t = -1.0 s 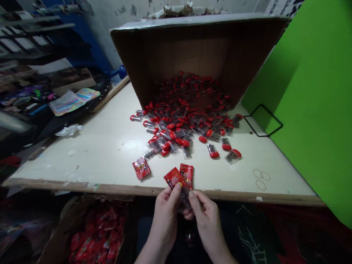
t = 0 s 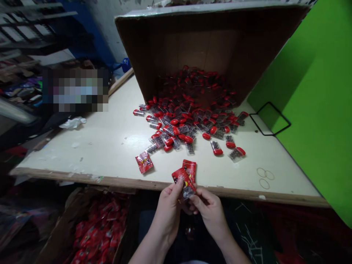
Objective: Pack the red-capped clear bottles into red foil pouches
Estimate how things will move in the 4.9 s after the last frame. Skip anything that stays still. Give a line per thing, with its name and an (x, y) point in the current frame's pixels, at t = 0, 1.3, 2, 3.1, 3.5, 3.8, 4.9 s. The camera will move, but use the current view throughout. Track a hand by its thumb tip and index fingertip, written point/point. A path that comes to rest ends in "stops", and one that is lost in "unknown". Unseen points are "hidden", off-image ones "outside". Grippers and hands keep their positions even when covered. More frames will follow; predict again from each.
red foil pouch: (184, 183) (191, 193) (183, 186) hidden hidden hidden hidden
red-capped clear bottle: (217, 148) (217, 148) (217, 148) (216, 149) (213, 161) (203, 158) (196, 193)
left hand: (184, 178)/(190, 193) (197, 195)/(203, 200) (184, 182)/(192, 188) (107, 220)/(104, 223) (189, 174)/(183, 177) (185, 172)/(182, 179) (186, 167)/(184, 173)
right hand: (191, 195)/(190, 203) (195, 189)/(191, 180) (204, 181)/(201, 183) (221, 148)/(210, 145) (212, 164)/(208, 158) (199, 164)/(196, 160) (194, 199)/(194, 193)

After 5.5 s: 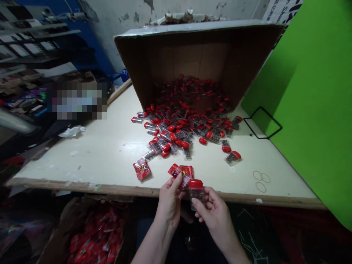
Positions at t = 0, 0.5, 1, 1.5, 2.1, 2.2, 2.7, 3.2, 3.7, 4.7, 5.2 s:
red foil pouch: (178, 175) (179, 176) (177, 177) (177, 179) (182, 178) (183, 178) (187, 180) (187, 180) (189, 181) (184, 185) (184, 185)
red-capped clear bottle: (197, 194) (196, 194) (199, 197) (196, 198) (196, 197) (196, 197) (197, 200) (195, 203) (196, 205) (194, 207) (192, 208)
left hand: (182, 173)/(184, 176) (181, 175)/(185, 179) (178, 171)/(176, 171) (180, 172)/(179, 171) (188, 178)/(191, 181) (190, 181)/(194, 186) (195, 184)/(199, 186) (193, 183)/(198, 183) (194, 183)/(199, 183) (186, 188)/(194, 196) (189, 194)/(194, 197)
right hand: (193, 198)/(195, 193) (193, 200)/(195, 194) (197, 203)/(198, 196) (194, 203)/(195, 196) (193, 204)/(193, 195) (193, 203)/(193, 194) (196, 203)/(192, 195) (196, 204)/(190, 197) (195, 204)/(191, 206) (194, 206)/(190, 203) (192, 207)/(193, 206)

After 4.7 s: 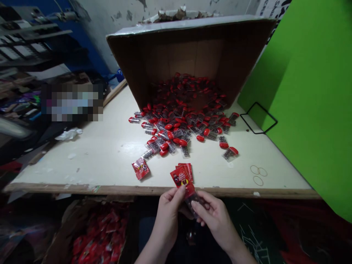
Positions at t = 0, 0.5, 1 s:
left hand: (184, 185)/(193, 192) (188, 191)/(193, 194) (187, 192)/(192, 197)

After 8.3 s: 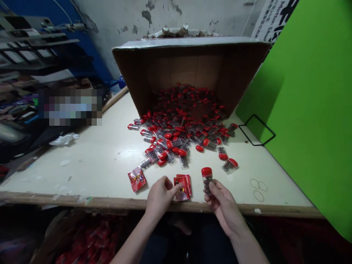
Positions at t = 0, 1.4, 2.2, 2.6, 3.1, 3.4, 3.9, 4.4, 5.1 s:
red foil pouch: (181, 188) (179, 189) (173, 179) (174, 181) (177, 180) (180, 181) (184, 182) stops
red-capped clear bottle: (208, 180) (191, 182) (189, 199) (191, 197) (191, 198) (191, 198) (193, 204) (192, 204) (191, 201)
left hand: (179, 183)/(172, 187) (180, 183)/(175, 191) (173, 176)/(174, 175) (176, 177)/(175, 177) (182, 181)/(183, 182) (188, 186)/(190, 187) (190, 189)/(196, 189) (193, 191)/(194, 195) (191, 192)/(192, 199)
right hand: (208, 183)/(206, 185) (193, 183)/(189, 184) (191, 205)/(191, 206) (191, 204)/(192, 204) (191, 205)/(192, 204) (191, 204)/(191, 204) (193, 201)/(193, 208) (191, 201)/(192, 208) (191, 201)/(191, 205)

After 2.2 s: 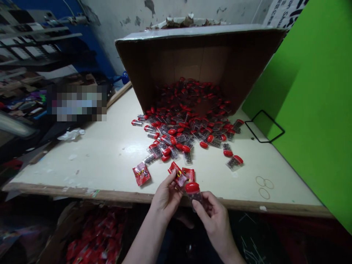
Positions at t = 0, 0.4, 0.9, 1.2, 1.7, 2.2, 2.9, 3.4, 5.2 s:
red foil pouch: (178, 175) (178, 176) (181, 176) (184, 176) (188, 178) (189, 178) (188, 179) (188, 180) hidden
left hand: (177, 172)/(178, 171) (180, 173)/(179, 172) (187, 177)/(187, 177) (193, 182)/(195, 182) (194, 185)/(201, 185) (197, 186)/(198, 191) (196, 188)/(197, 194) (189, 183)/(194, 190) unknown
right hand: (195, 201)/(195, 201) (196, 199)/(196, 199) (196, 200)/(196, 199) (195, 200)/(195, 199) (197, 197)/(198, 204) (195, 197)/(196, 203) (195, 197)/(195, 201) (192, 200)/(193, 197) (230, 158)/(239, 156)

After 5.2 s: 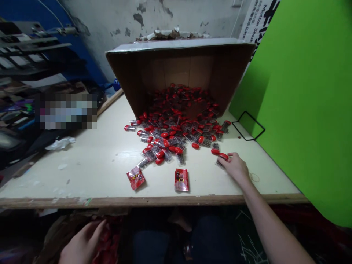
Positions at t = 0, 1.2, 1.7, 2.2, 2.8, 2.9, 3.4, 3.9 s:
red foil pouch: (181, 180) (171, 177) (175, 179) (174, 179) (176, 180) stops
red-capped clear bottle: (223, 160) (195, 182) (188, 199) (190, 203) (191, 201) (190, 202) (192, 205) (194, 202)
right hand: (220, 157)/(229, 155) (192, 182)/(191, 178) (186, 198)/(185, 192) (188, 202)/(188, 195) (189, 199)/(185, 194) (190, 199)/(185, 195) (189, 201)/(185, 200) (187, 199)/(191, 191)

